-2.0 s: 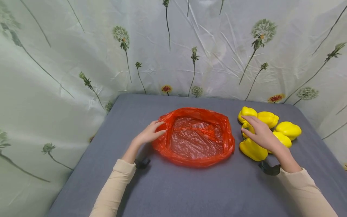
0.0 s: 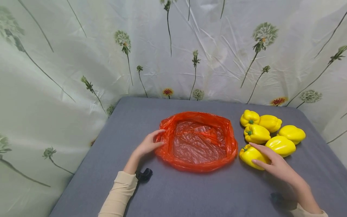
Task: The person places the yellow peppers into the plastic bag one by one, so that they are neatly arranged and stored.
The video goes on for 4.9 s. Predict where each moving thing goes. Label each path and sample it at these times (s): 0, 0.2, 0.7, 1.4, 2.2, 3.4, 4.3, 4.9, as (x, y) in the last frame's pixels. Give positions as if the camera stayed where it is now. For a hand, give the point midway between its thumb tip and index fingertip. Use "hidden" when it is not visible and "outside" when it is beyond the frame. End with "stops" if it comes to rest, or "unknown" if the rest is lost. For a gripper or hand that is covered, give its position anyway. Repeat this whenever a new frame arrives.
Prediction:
yellow bell pepper: (254, 157) (254, 159) (254, 159) (253, 147) (243, 140) (214, 128) (197, 123) (191, 124)
right hand: (250, 153) (252, 156) (255, 155) (259, 144) (250, 137) (218, 124) (200, 120) (192, 119)

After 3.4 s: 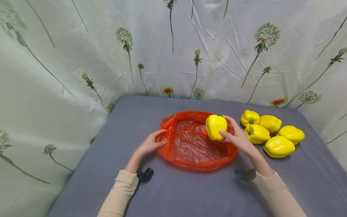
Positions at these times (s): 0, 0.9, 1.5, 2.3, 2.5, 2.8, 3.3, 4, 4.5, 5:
yellow bell pepper: (216, 127) (199, 122) (192, 123) (187, 124) stops
right hand: (220, 124) (201, 119) (193, 118) (188, 120) (188, 123) (187, 124) (187, 125) (197, 129) (210, 128) (229, 127)

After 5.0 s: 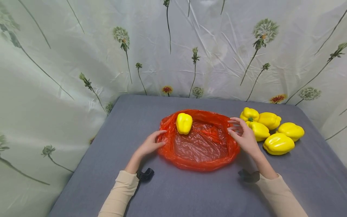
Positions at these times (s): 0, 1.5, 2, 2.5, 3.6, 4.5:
yellow bell pepper: (258, 131) (258, 131) (256, 132) (255, 134) (246, 131) (245, 122)
right hand: (228, 125) (259, 127) (256, 130) (253, 132) (249, 128) (250, 118)

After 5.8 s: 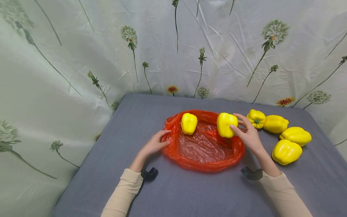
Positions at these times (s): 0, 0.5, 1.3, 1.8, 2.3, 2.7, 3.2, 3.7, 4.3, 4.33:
yellow bell pepper: (227, 125) (221, 127) (210, 126) (206, 126) stops
right hand: (232, 120) (223, 122) (212, 121) (208, 121) (208, 122) (207, 124) (207, 124) (212, 126) (227, 124) (228, 123)

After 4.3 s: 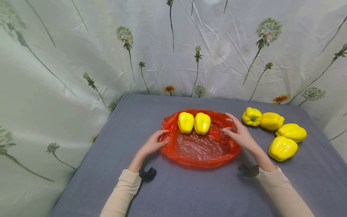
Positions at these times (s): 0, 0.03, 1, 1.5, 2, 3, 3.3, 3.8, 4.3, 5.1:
yellow bell pepper: (283, 148) (283, 148) (283, 148) (283, 148) (283, 148) (279, 148) (274, 147) (271, 147) (267, 143) (255, 133)
right hand: (224, 122) (225, 121) (264, 126) (286, 132) (299, 139) (290, 144) (281, 142) (276, 141) (272, 137) (261, 128)

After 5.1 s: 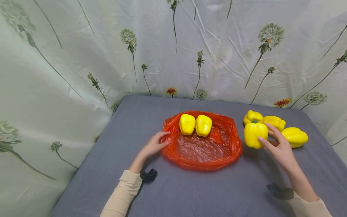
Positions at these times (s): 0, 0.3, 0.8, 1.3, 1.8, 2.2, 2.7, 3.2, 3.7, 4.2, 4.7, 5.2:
yellow bell pepper: (256, 135) (246, 131) (228, 132) (226, 132) (221, 132) stops
right hand: (262, 130) (252, 126) (233, 127) (229, 126) (224, 126) (224, 126) (223, 125) (223, 128) (230, 128) (248, 129) (281, 130) (304, 136)

